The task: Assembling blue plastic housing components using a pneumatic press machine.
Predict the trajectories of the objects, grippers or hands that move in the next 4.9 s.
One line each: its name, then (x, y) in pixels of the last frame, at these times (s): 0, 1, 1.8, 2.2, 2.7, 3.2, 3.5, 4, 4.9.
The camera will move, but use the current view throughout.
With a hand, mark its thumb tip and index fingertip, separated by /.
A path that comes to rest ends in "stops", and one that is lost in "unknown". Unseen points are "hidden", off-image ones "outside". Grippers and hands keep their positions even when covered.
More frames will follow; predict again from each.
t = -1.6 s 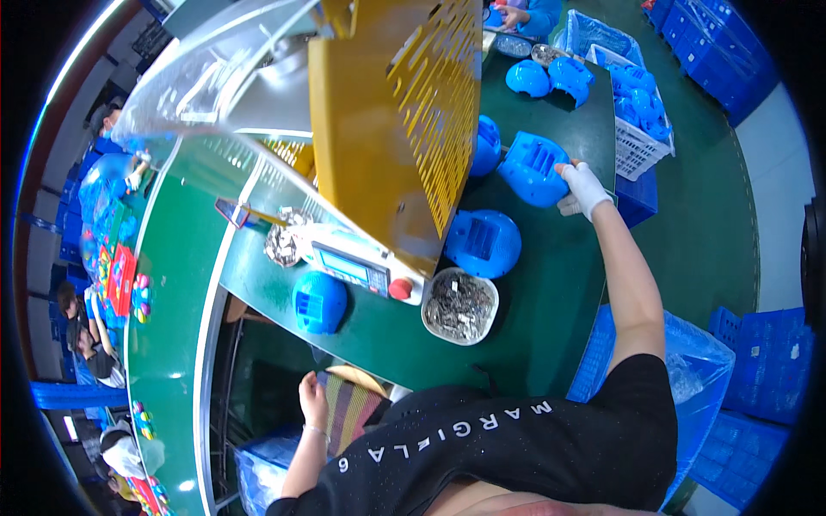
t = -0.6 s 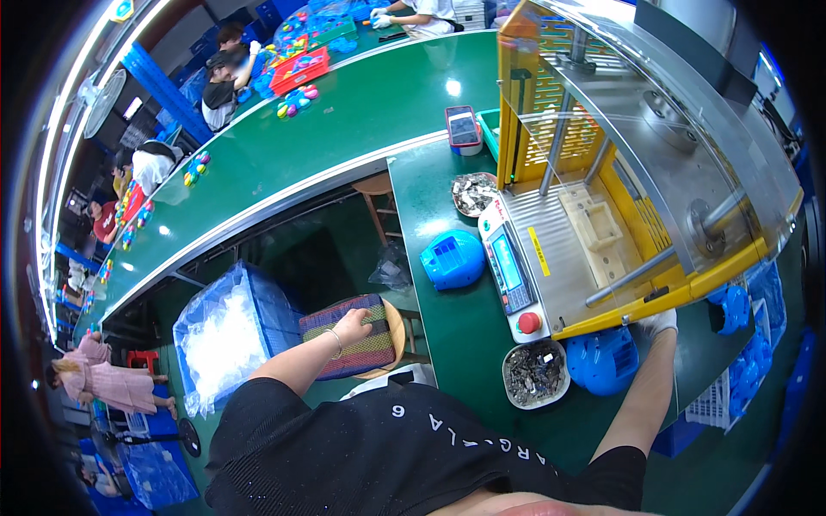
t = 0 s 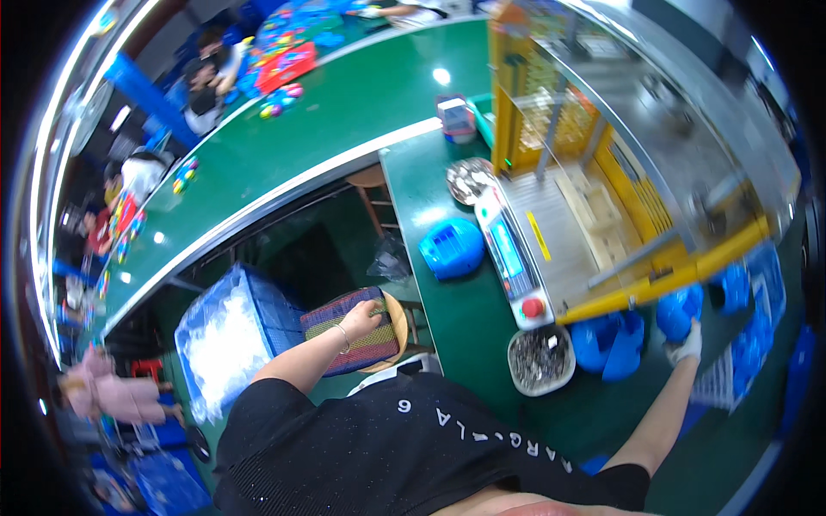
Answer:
blue plastic housing: (679, 312) (669, 387) (584, 417) (541, 382) (524, 368) (529, 359) (523, 359) (506, 349) (521, 375)
small metal contact pieces: hidden hidden (654, 376) (654, 376) (654, 376) (654, 376) (654, 376) (640, 384) (585, 413)
left hand: (378, 317)/(378, 305) (383, 313)/(387, 307) (518, 371)/(524, 371) (532, 366)/(534, 366) (513, 356)/(514, 353) (521, 351)/(525, 350) (521, 351)/(524, 350) (504, 342)/(510, 337) (515, 362)/(528, 362)
right hand: (694, 314)/(682, 315) (641, 350)/(666, 354) (611, 451)/(601, 428) (625, 394)/(625, 390) (653, 381)/(655, 379) (652, 384)/(654, 383) (649, 385)/(653, 381) (654, 396)/(650, 407) (585, 416)/(589, 412)

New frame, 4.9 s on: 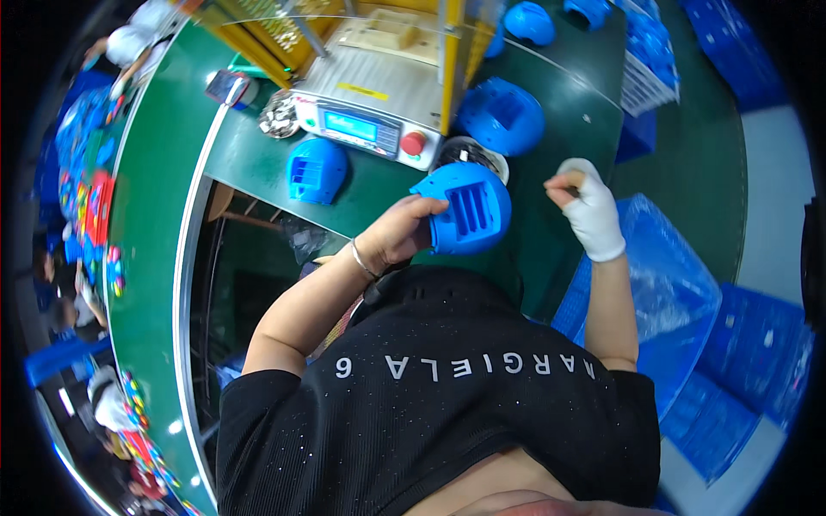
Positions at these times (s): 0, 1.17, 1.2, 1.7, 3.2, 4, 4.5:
blue plastic housing: (465, 208) (470, 239) (470, 239) (479, 239) (504, 169) (496, 182) (465, 179)
small metal contact pieces: (547, 186) (478, 220) (478, 220) (484, 210) (557, 175) (531, 197) hidden
left hand: (447, 202)/(462, 193) (464, 220)/(476, 222) (465, 220)/(477, 222) (475, 215)/(489, 218) (489, 179)/(497, 169) (497, 240)/(494, 205) (465, 229)/(464, 189)
right hand: (554, 191)/(553, 184) (487, 222)/(489, 219) (488, 221)/(490, 218) (493, 215)/(497, 207) (554, 183)/(561, 180) (528, 205)/(536, 204) (512, 215)/(521, 198)

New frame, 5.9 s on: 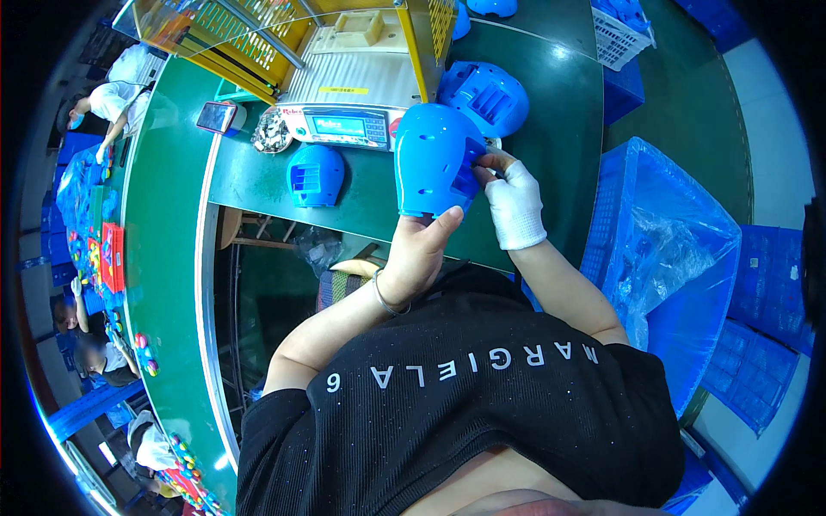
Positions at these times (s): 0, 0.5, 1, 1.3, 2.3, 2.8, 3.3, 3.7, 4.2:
blue plastic housing: (438, 160) (441, 157) (440, 152) (431, 146) (449, 203) (390, 206) (384, 186) stops
left hand: (457, 210)/(445, 177) (458, 209)/(448, 177) (459, 208)/(448, 173) (437, 190)/(434, 161) (428, 220)/(401, 192) (375, 221)/(356, 206) (368, 208)/(350, 182) (286, 150)/(286, 135) (241, 98)/(232, 94)
right hand: (479, 174)/(479, 163) (485, 166)/(491, 154) (482, 160)/(489, 151) (480, 173)/(492, 140) (470, 215)/(490, 167) (402, 206)/(421, 174) (397, 197)/(417, 163) (417, 204)/(442, 181) (431, 202)/(455, 189)

